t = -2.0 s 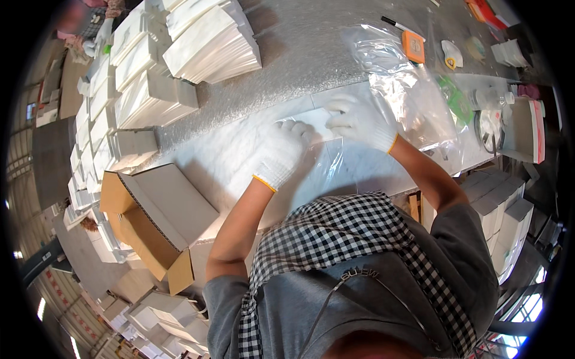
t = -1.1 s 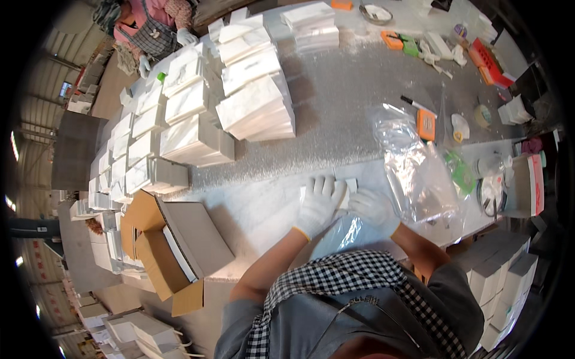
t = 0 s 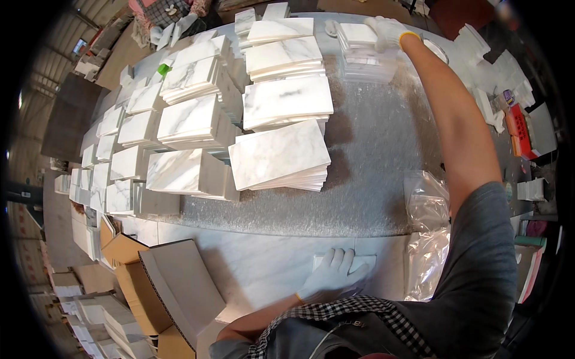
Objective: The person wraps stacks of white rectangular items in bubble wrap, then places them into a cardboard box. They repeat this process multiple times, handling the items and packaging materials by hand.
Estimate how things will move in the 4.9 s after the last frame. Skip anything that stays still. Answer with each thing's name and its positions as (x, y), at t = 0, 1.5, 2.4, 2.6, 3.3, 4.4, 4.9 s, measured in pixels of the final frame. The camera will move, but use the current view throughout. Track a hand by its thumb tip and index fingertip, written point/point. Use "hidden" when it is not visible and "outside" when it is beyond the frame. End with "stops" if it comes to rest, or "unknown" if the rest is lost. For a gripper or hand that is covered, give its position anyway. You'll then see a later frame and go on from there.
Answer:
clear plastic wrapping sheet: (352, 283) (340, 312) (340, 312) (340, 312) (339, 328) (352, 206) (347, 213)
white marble tile: (361, 34) (334, 276) (344, 265) (343, 263) (349, 267) stops
left hand: (357, 279)/(367, 261) (327, 279)/(312, 255) (320, 269)/(317, 239) (317, 270)/(313, 237) (331, 278)/(330, 249) (324, 240)/(326, 243) (326, 247)/(326, 248)
right hand: (381, 46)/(367, 23) (344, 271)/(343, 237) (343, 332)/(350, 320) (335, 325)/(331, 319) (361, 331)/(351, 327) (373, 66)/(376, 41) unknown

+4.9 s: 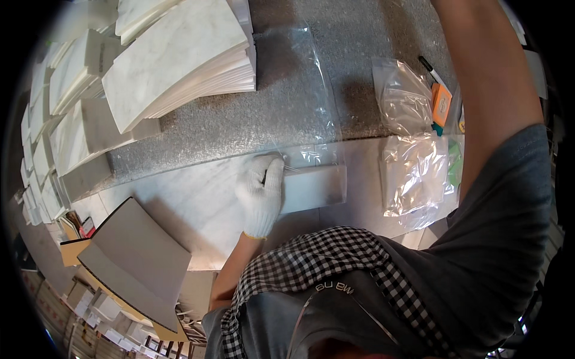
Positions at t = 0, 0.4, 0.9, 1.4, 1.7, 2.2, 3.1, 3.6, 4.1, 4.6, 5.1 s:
clear plastic wrapping sheet: (301, 112) (304, 112) (306, 118) (301, 116) (301, 118) (302, 100) (303, 107) (299, 128) (293, 118) (306, 101) (317, 88)
white marble tile: hidden hidden hidden hidden hidden hidden outside (350, 40) (299, 194) (303, 194) (310, 194)
left hand: (279, 160)/(280, 161) (278, 162)/(281, 162) (271, 153)/(273, 152) (269, 153)/(273, 150) (268, 152)/(271, 149) (268, 152)/(270, 152) (276, 153)/(278, 151) (272, 138)/(275, 145) (273, 129)/(274, 136) (289, 116)/(283, 116) (341, 116)/(337, 101)

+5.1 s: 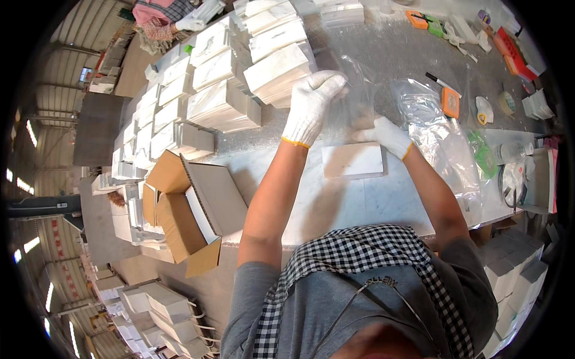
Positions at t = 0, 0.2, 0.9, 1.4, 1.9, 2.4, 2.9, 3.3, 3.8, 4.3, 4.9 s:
clear plastic wrapping sheet: (352, 99) (350, 101) (362, 200) (357, 197) (359, 192) (362, 198) (363, 199) (370, 203) (371, 206) (375, 195) (345, 137)
white marble tile: hidden hidden hidden hidden outside outside (343, 13) (351, 132) (345, 160) (353, 158) (353, 158)
left hand: (341, 80)/(344, 81) (335, 88)/(337, 88) (356, 224)/(362, 217) (355, 223)/(351, 219) (355, 221)/(357, 215) (355, 218)/(359, 215) (353, 219)/(357, 216) (351, 221)/(355, 220) (353, 220)/(354, 218) (346, 211)/(350, 206) (325, 118)/(325, 122)
right hand: (356, 136)/(358, 112) (358, 120)/(350, 108) (390, 193)/(385, 188) (373, 216)/(366, 211) (368, 53)/(364, 40) (348, 10)/outside (349, 26)/(339, 8) (362, 152)/(356, 114) (348, 174)/(346, 137) (398, 193)/(374, 154) (367, 135)/(366, 133)

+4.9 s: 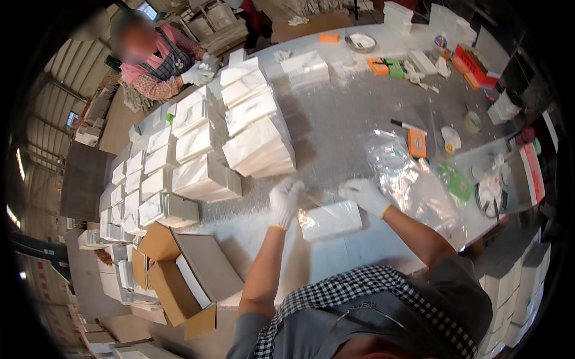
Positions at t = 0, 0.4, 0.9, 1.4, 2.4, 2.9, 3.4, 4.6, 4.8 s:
clear plastic wrapping sheet: (322, 199) (329, 203) (330, 206) (328, 202) (326, 187) (330, 204) (330, 219) (339, 253) (338, 252)
bundle of white marble tiles: (331, 221) (331, 221) (331, 221) (331, 221) (331, 221) (331, 221) (330, 219) (339, 253) (338, 252)
white marble tile: (302, 63) (302, 63) (296, 65) (319, 98) (333, 218) (333, 218) (330, 214) hidden hidden
left hand: (301, 184)/(301, 187) (309, 200)/(312, 205) (312, 205)/(315, 209) (309, 198)/(314, 201) (300, 181)/(303, 180) (310, 220)/(313, 215) (316, 220)/(308, 220) (338, 274)/(312, 233) (336, 275)/(308, 236)
right hand: (342, 194)/(341, 191) (328, 98)/(323, 83) (309, 72)/(297, 59) (327, 109)/(316, 90) (342, 189)/(354, 170) (350, 205)/(337, 184) (350, 219)/(353, 215) (358, 270)/(360, 218) (355, 273)/(363, 221)

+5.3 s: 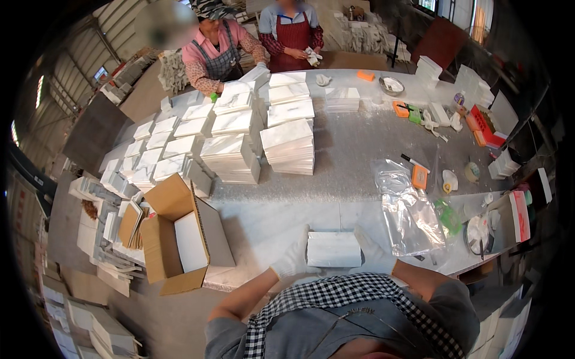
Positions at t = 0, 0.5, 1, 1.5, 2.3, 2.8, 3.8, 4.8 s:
clear plastic wrapping sheet: (333, 250) (332, 249) (263, 249) (165, 226) (174, 220) (177, 223) (188, 218) (178, 222)
bundle of white marble tiles: (333, 250) (333, 247) (268, 245) (167, 225) (177, 220) (178, 223) (189, 218) (178, 222)
left hand: (323, 273)/(309, 226) (321, 272)/(309, 228) (258, 278)/(222, 208) (169, 252)/(161, 208) (178, 245)/(164, 210) (178, 248)/(164, 214) (182, 229)/(179, 216) (211, 246)/(209, 238)
right hand: (347, 270)/(353, 231) (351, 272)/(348, 233) (317, 269)/(301, 202) (187, 234)/(171, 191) (203, 230)/(183, 195) (207, 235)/(185, 201) (211, 250)/(211, 244) (201, 245)/(197, 231)

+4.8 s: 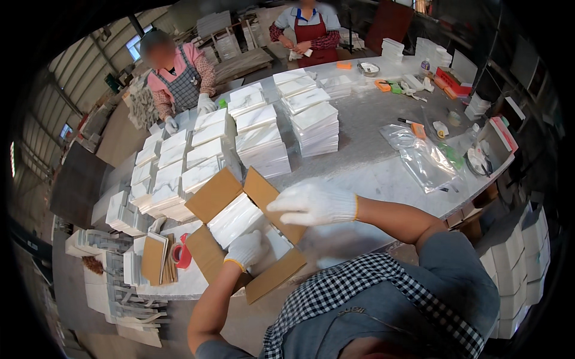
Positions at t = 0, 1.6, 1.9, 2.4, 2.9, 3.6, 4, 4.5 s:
left hand: (265, 244)/(256, 239) (481, 207)/(489, 199) (481, 207)/(487, 203) (471, 197)/(475, 197) (361, 110)/(356, 113) (314, 78)/(312, 89) (312, 82)/(310, 90) (314, 86)/(312, 89)

